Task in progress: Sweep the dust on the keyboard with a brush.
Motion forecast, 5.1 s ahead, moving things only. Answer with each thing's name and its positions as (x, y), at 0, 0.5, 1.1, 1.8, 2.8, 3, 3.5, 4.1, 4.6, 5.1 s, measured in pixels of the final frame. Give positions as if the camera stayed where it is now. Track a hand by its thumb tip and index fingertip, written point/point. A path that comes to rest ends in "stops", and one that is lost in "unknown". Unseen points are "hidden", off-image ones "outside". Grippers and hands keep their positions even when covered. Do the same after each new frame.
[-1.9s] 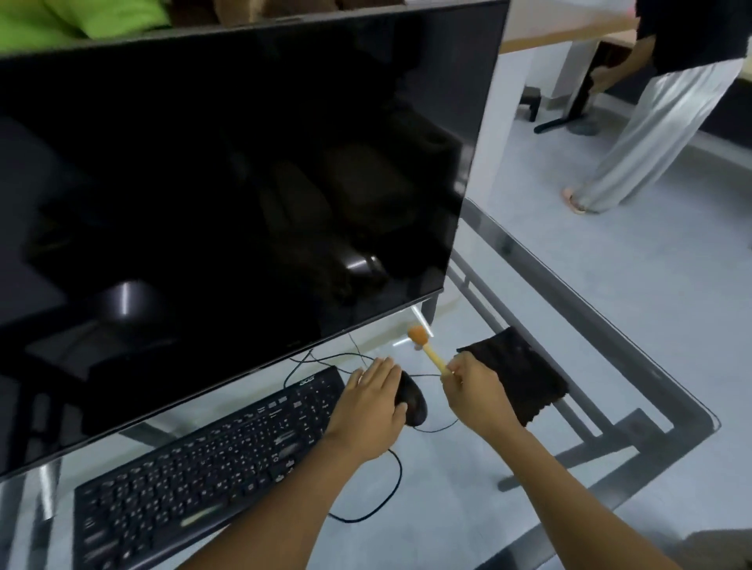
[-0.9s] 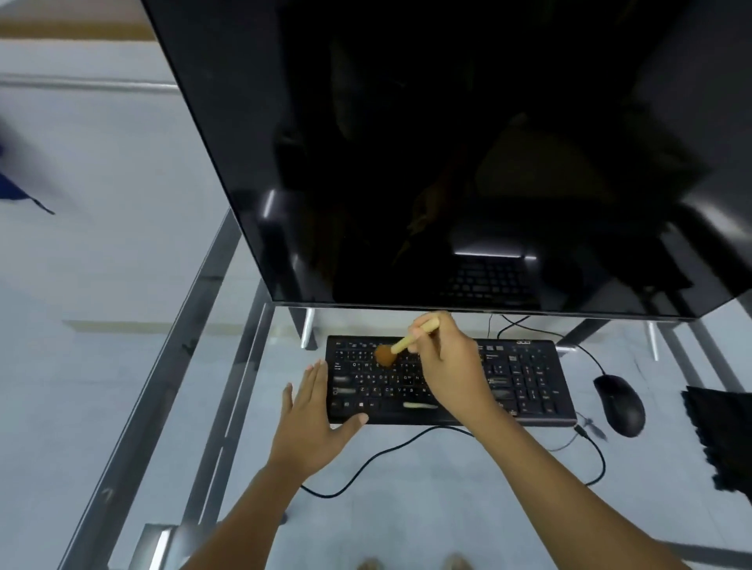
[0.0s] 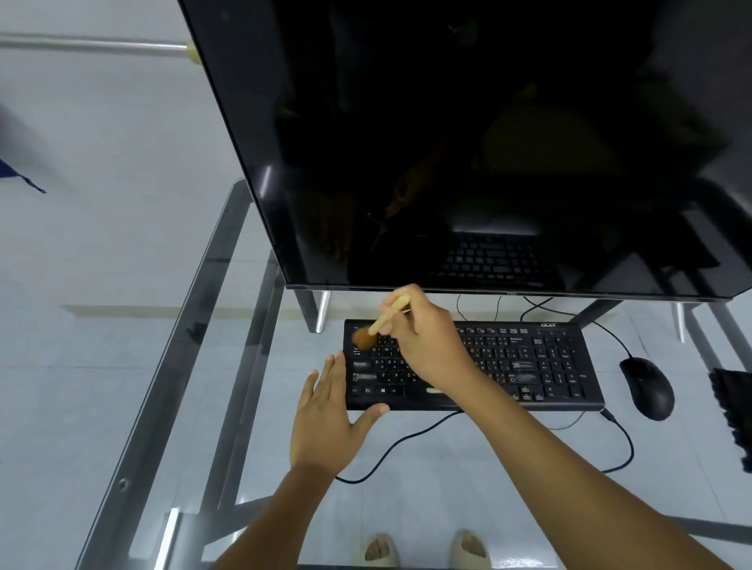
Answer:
small wooden-handled brush with brown bristles: (382, 321) (405, 324) (384, 386) (413, 301) (483, 325) (486, 336) (507, 355) (538, 320) (608, 322) (642, 334)
left hand: (386, 400)/(342, 351) (381, 398)/(341, 351) (391, 409)/(342, 356) (386, 401)/(343, 355) (402, 394)/(361, 343) (449, 396)/(411, 340) (469, 405)/(427, 350) (500, 400)/(453, 340) (550, 394)/(503, 325) (557, 402)/(503, 332)
right hand: (392, 311)/(385, 310) (415, 317)/(409, 316) (391, 366)/(393, 370) (417, 294)/(412, 296) (494, 312)/(486, 314) (507, 318)/(499, 318) (520, 326)/(516, 331) (543, 314)/(538, 313) (618, 317)/(614, 315) (653, 325)/(646, 328)

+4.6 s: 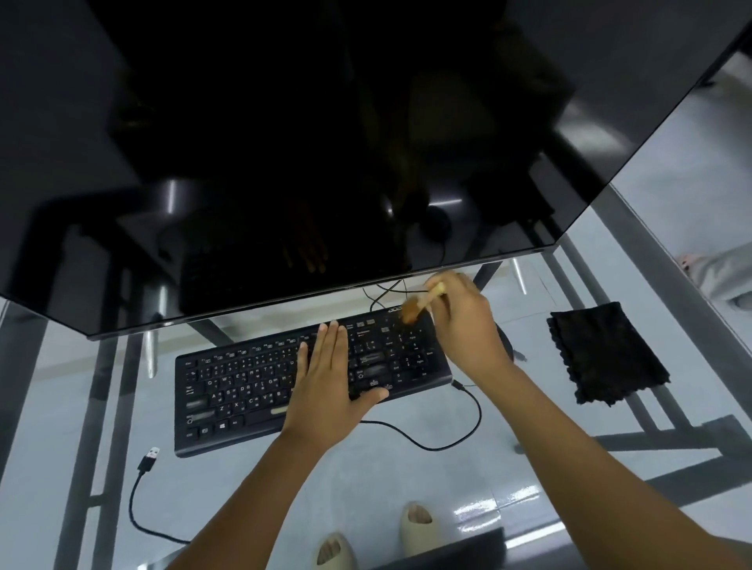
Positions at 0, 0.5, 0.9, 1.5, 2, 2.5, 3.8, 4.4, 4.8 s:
small wooden-handled brush with brown bristles: (423, 301) (454, 306) (434, 328) (417, 310) (363, 323) (329, 359) (215, 409) (216, 388) (203, 330)
left hand: (386, 385)/(340, 323) (399, 389)/(346, 329) (397, 390)/(346, 332) (389, 389)/(343, 328) (346, 397)/(303, 340) (287, 426)/(238, 376) (223, 441)/(177, 404) stops
right hand: (431, 294)/(426, 294) (462, 295)/(456, 300) (443, 311)/(442, 314) (422, 301)/(417, 299) (372, 314)/(363, 313) (332, 336)/(327, 343) (204, 386)/(222, 386) (205, 358)/(222, 361) (190, 314)/(207, 317)

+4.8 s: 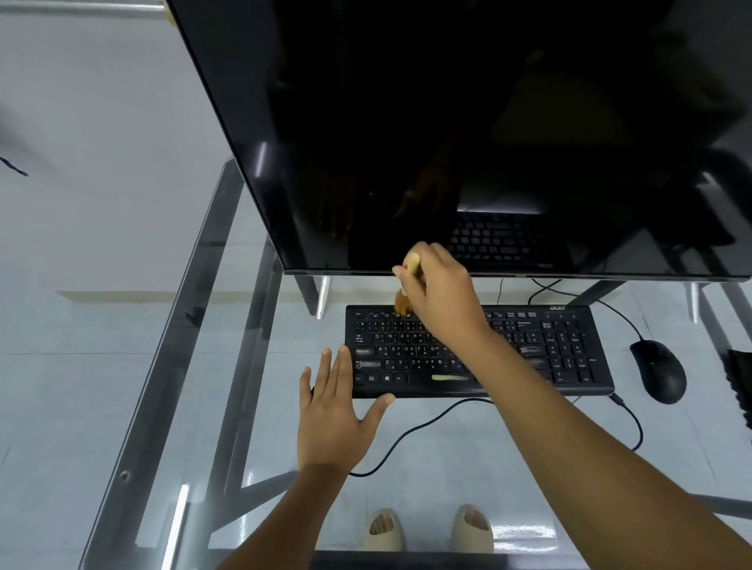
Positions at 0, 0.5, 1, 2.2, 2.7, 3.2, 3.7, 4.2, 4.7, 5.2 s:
small wooden-handled brush with brown bristles: (407, 284) (399, 288) (435, 330) (421, 290) (477, 313) (504, 328) (528, 354) (567, 323) (607, 334) (650, 323)
left hand: (390, 391)/(346, 348) (389, 391)/(345, 348) (391, 392)/(345, 347) (392, 392)/(344, 347) (389, 395)/(347, 349) (472, 389)/(427, 328) (509, 385)/(462, 311) (544, 382)/(495, 304) (566, 388)/(520, 307) (569, 390)/(520, 309)
right hand: (399, 267)/(411, 274) (392, 273)/(399, 278) (431, 307)/(443, 317) (412, 287)/(412, 291) (480, 302)/(480, 307) (513, 313)/(512, 316) (529, 325)/(530, 332) (580, 298)/(581, 305) (620, 305)/(619, 313) (652, 305)/(653, 313)

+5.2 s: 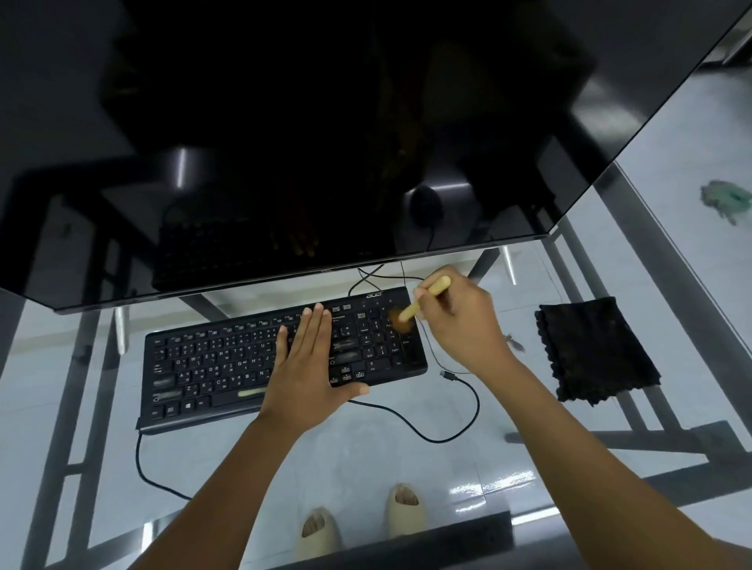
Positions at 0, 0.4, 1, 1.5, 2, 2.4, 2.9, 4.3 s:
small wooden-handled brush with brown bristles: (419, 304) (399, 328) (390, 291) (322, 342) (287, 342) (270, 303) (210, 341) (145, 336)
left hand: (372, 381)/(324, 307) (370, 382)/(323, 309) (366, 384)/(321, 310) (299, 395)/(246, 333) (211, 428)/(144, 376) (189, 426)/(139, 388) (180, 423)/(133, 390) (181, 421)/(136, 390)
right hand: (418, 286)/(422, 294) (401, 304)/(404, 309) (393, 287)/(384, 288) (329, 324)/(321, 326) (294, 324)/(286, 330) (271, 303)/(262, 306) (217, 328)/(209, 334) (147, 322)/(143, 326)

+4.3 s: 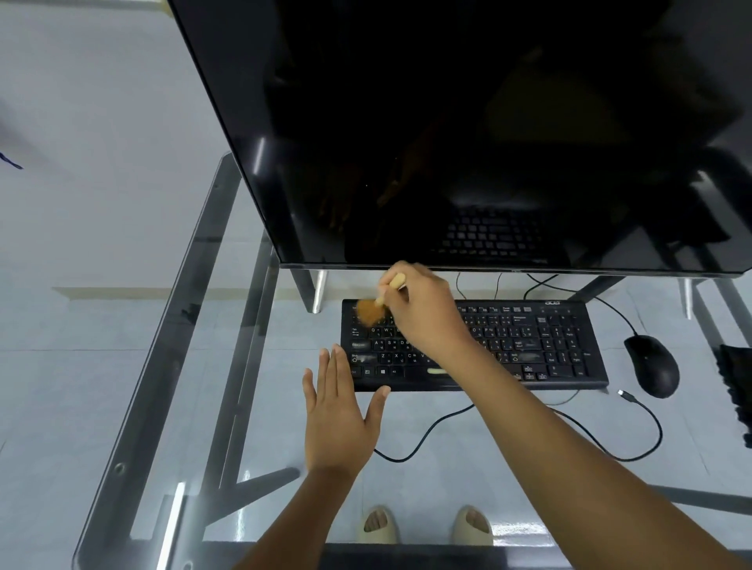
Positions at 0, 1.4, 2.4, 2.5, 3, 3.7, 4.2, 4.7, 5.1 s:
small wooden-handled brush with brown bristles: (382, 299) (431, 332) (453, 312) (478, 303) (492, 309) (538, 312) (587, 289) (631, 304) (627, 328)
left hand: (384, 383)/(339, 347) (393, 388)/(339, 346) (451, 374)/(400, 315) (465, 377)/(412, 314) (476, 376)/(427, 308) (484, 377)/(433, 309) (524, 366)/(477, 300) (574, 367)/(527, 298) (579, 375)/(534, 304)
right hand: (386, 286)/(382, 289) (432, 315)/(431, 320) (468, 298)/(462, 300) (488, 291)/(483, 294) (500, 296)/(495, 300) (550, 297)/(545, 301) (595, 284)/(589, 286) (642, 296)/(640, 298) (637, 305)/(639, 313)

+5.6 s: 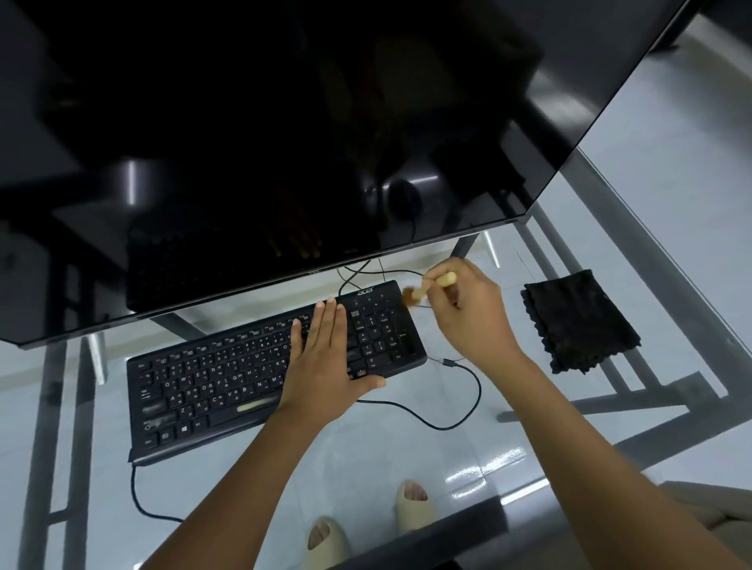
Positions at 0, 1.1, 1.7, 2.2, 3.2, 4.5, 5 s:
small wooden-handled brush with brown bristles: (429, 288) (296, 331) (245, 363) (170, 374) (136, 363) (276, 361) (308, 311)
left hand: (388, 373)/(338, 300) (273, 420)/(217, 362) (219, 436)/(144, 390) (183, 454)/(118, 415) (172, 453)/(122, 419) (290, 401)/(239, 331) (314, 392)/(262, 320)
right hand: (432, 282)/(427, 285) (304, 314)/(302, 317) (250, 342)/(251, 345) (166, 349)/(171, 352) (144, 348)/(133, 353) (279, 332)/(275, 339) (315, 297)/(310, 302)

